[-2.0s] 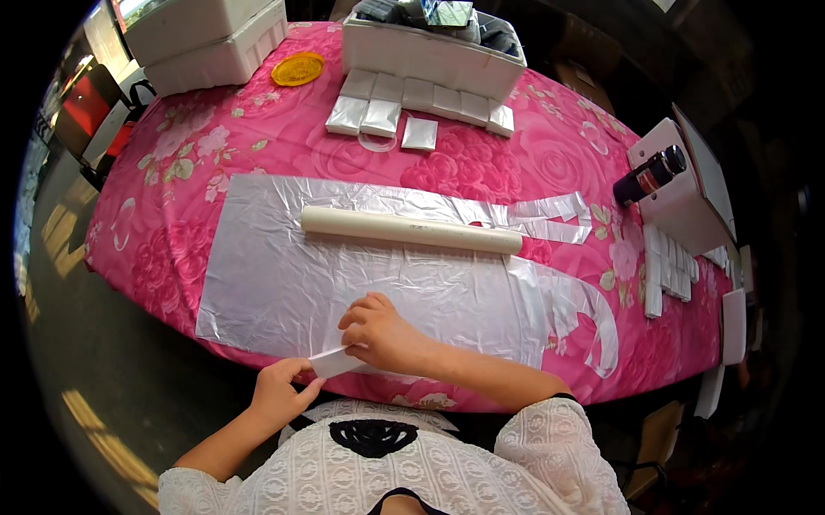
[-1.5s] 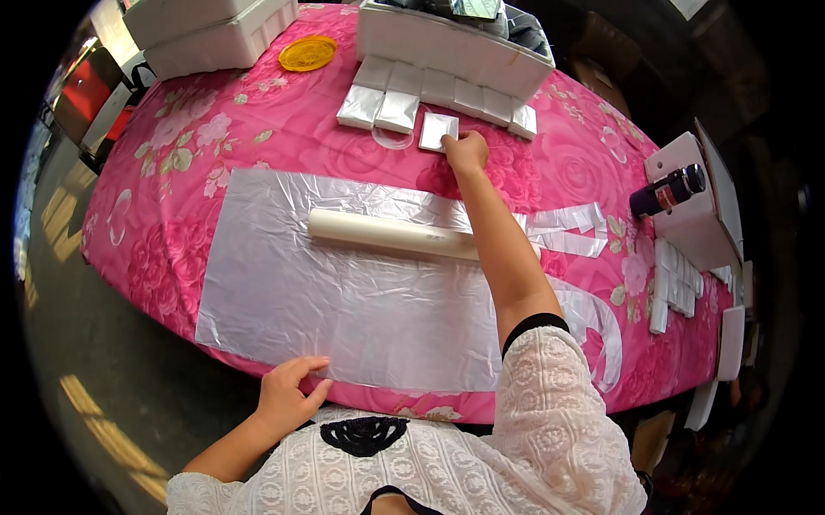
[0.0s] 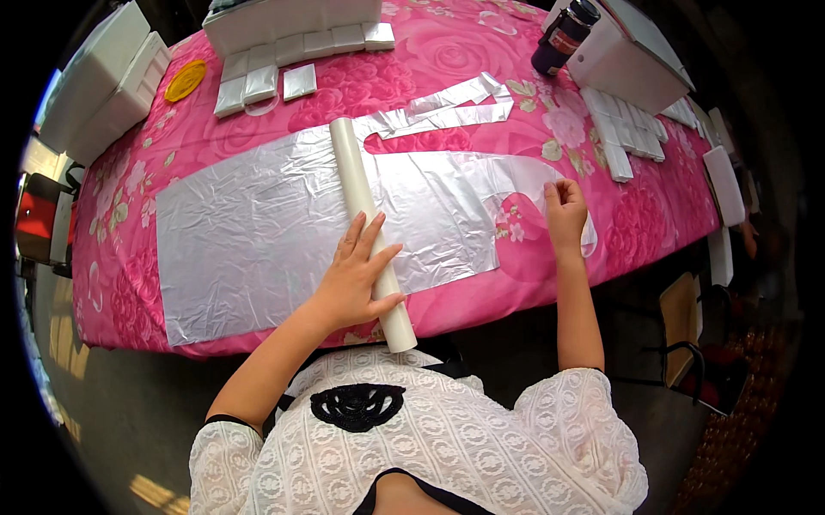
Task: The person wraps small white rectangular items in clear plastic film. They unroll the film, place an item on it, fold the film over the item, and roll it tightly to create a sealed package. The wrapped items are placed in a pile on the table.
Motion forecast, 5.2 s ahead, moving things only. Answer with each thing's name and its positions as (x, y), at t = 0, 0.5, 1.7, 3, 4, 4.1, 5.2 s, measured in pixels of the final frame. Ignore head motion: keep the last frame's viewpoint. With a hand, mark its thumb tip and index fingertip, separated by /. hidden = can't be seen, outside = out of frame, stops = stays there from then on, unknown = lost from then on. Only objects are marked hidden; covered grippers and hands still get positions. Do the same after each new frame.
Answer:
white plastic tube: (369, 234) (345, 239) (345, 239) (369, 237) stops
translucent plastic apron: (351, 224) (320, 232) (324, 232) (322, 228) (320, 224) (322, 223) (286, 233)
left hand: (398, 290)/(395, 246) (336, 270)/(342, 273) (322, 263)/(328, 259) (360, 259)/(351, 215) (368, 265)/(353, 221) (367, 265)/(353, 221) (256, 240)/(256, 229)
right hand: (543, 186)/(547, 187) (352, 334)/(352, 306) (603, 182)/(606, 182) (389, 340)/(413, 335) (492, 75)/(481, 74) (508, 75)/(497, 72) (362, 145)/(368, 106)

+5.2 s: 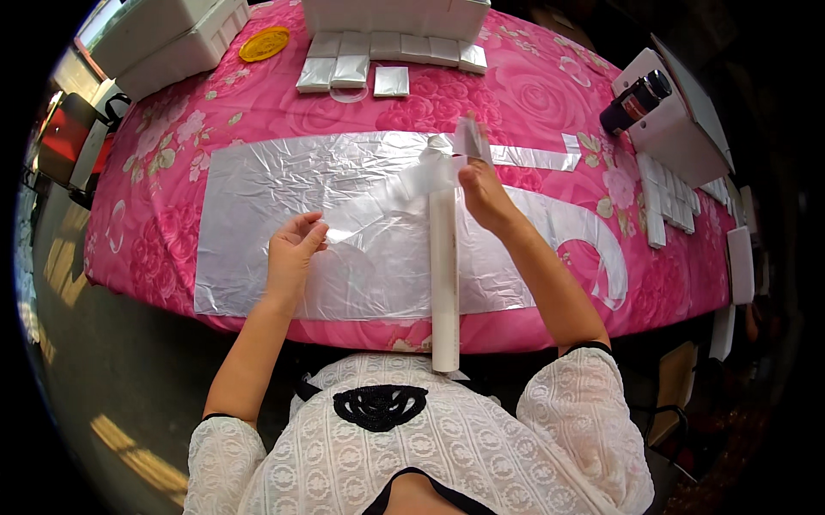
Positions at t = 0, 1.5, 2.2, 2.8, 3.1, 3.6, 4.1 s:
white plastic tube: (443, 251) (247, 234) (329, 186) (349, 207) (337, 207) (329, 209) (363, 207)
translucent plastic apron: (355, 228) (244, 229) (330, 169) (354, 186) (341, 186) (332, 188) (369, 185)
left hand: (323, 227)/(322, 216) (260, 337)/(226, 313) (329, 346)/(326, 306) (356, 355)/(368, 323) (352, 349)/(364, 318) (330, 351)/(358, 324) (341, 346)/(367, 314)
right hand: (466, 168)/(467, 129) (227, 286)/(215, 249) (292, 190)/(307, 168) (362, 251)/(331, 226) (361, 265)/(342, 228) (347, 271)/(354, 251) (346, 243)/(339, 222)

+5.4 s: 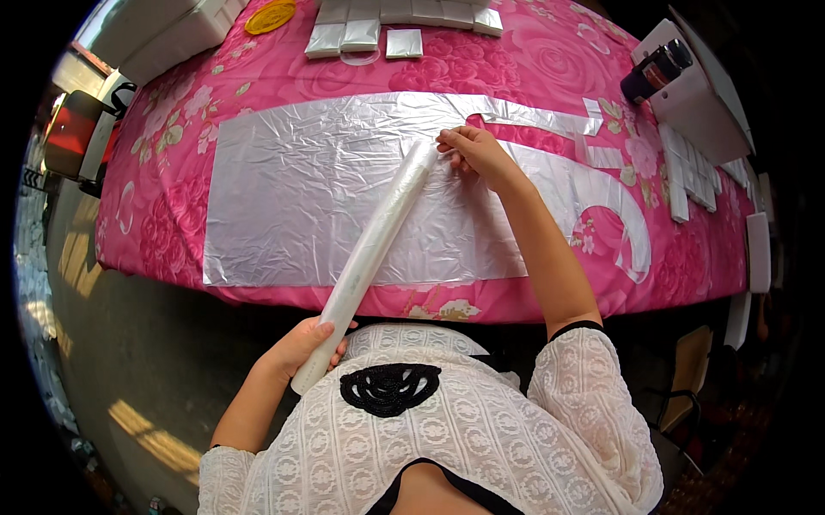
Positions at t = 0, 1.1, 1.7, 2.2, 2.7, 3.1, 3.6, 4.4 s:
white plastic tube: (365, 263) (332, 331) (421, 209) (429, 218) (482, 201) (432, 136) (436, 117) (436, 117)
translucent plastic apron: (380, 237) (462, 187) (424, 181) (422, 191) (421, 215) (420, 214) (420, 229) (420, 191)
left hand: (333, 321)/(354, 326) (271, 386)/(288, 372) (403, 299)/(415, 245) (424, 333)/(429, 272) (405, 313)/(432, 274) (417, 313)/(444, 288) (404, 322)/(428, 304) (409, 238)/(402, 189)
right hand: (442, 131)/(440, 141) (528, 113)/(524, 118) (455, 108)/(454, 112) (445, 229)/(434, 197) (500, 220)/(492, 186) (443, 149)/(427, 122) (447, 271)/(413, 248) (433, 215)/(440, 224)

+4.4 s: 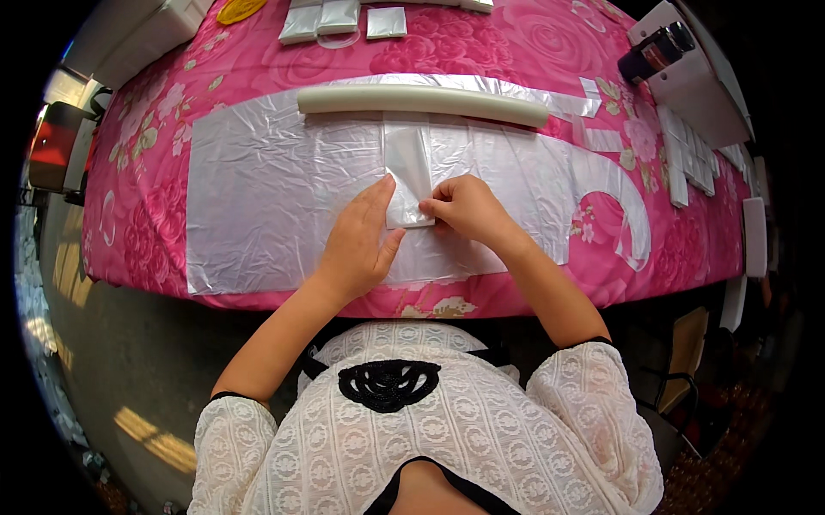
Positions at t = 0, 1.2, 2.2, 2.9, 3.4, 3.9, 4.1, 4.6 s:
translucent plastic apron: (409, 180) (409, 218) (404, 198) (409, 198) (352, 211) (345, 297) (361, 80) (394, 20)
left hand: (399, 233)/(389, 180) (399, 276)/(406, 257) (390, 216)/(358, 164) (434, 246)/(398, 166) (340, 320)/(351, 321) (324, 314)/(323, 302) (318, 296)/(314, 271) (331, 299)/(330, 274)
right hand: (424, 205)/(431, 214) (442, 245)/(422, 234) (418, 197)/(434, 214) (433, 222)/(451, 215) (338, 253)/(334, 205) (353, 279)/(355, 271) (386, 89)/(387, 90) (409, 41)/(424, 34)

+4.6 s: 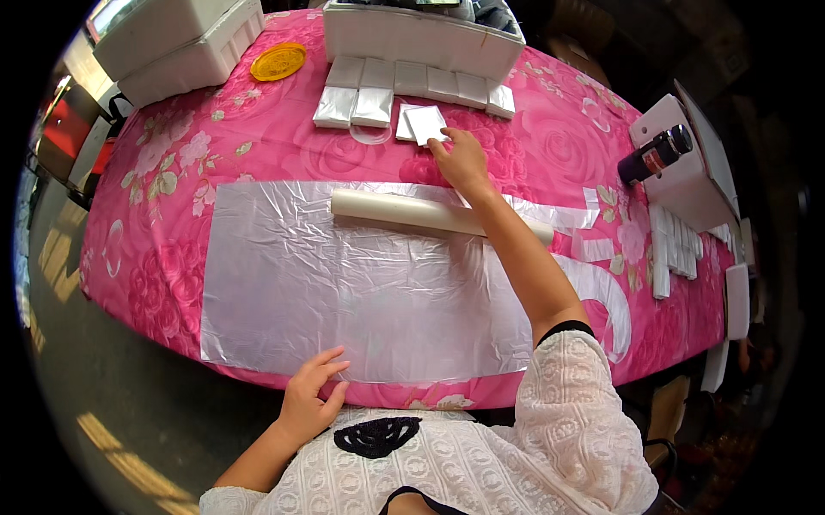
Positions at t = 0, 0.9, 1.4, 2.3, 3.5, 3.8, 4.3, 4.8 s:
white plastic tube: (442, 216) (442, 311) (459, 315) (454, 313) (461, 312) stops
translucent plastic apron: (383, 278) (414, 280) (422, 294) (389, 274) (396, 280) (394, 282) (391, 279) (399, 283)
left hand: (345, 388)/(347, 367) (453, 349)/(461, 301) (482, 350)/(486, 310) (264, 287)/(266, 279) (433, 326)/(441, 288) stops
right hand: (434, 144)/(448, 136) (590, 290)/(596, 275) (568, 318)/(576, 319) (492, 379)/(513, 369) (444, 410)/(463, 406) (447, 318)/(470, 324) (555, 182)/(536, 175) (614, 175)/(599, 155)

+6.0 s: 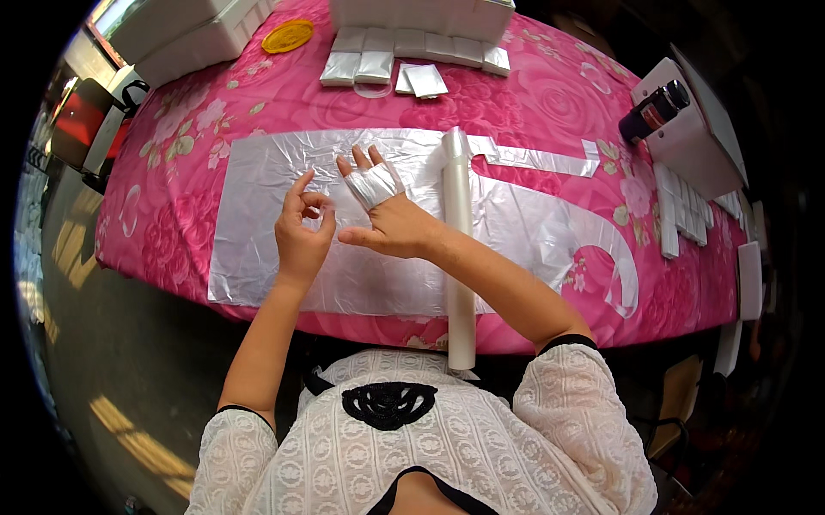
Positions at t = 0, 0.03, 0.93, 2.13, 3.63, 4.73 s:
white plastic tube: (459, 246) (459, 246) (460, 248) (253, 242) (388, 220) (362, 309)
translucent plastic apron: (355, 224) (355, 224) (358, 223) (255, 226) (395, 189) (377, 290)
left hand: (331, 212)/(312, 173) (326, 215)/(311, 176) (198, 263)/(201, 238) (284, 342)/(277, 324) (371, 333)/(392, 320) (334, 366)/(336, 367)
right hand: (339, 241)/(343, 160) (356, 231)/(362, 151) (467, 288)/(461, 243) (240, 249)/(241, 195) (363, 215)/(364, 199) (431, 214)/(430, 219)

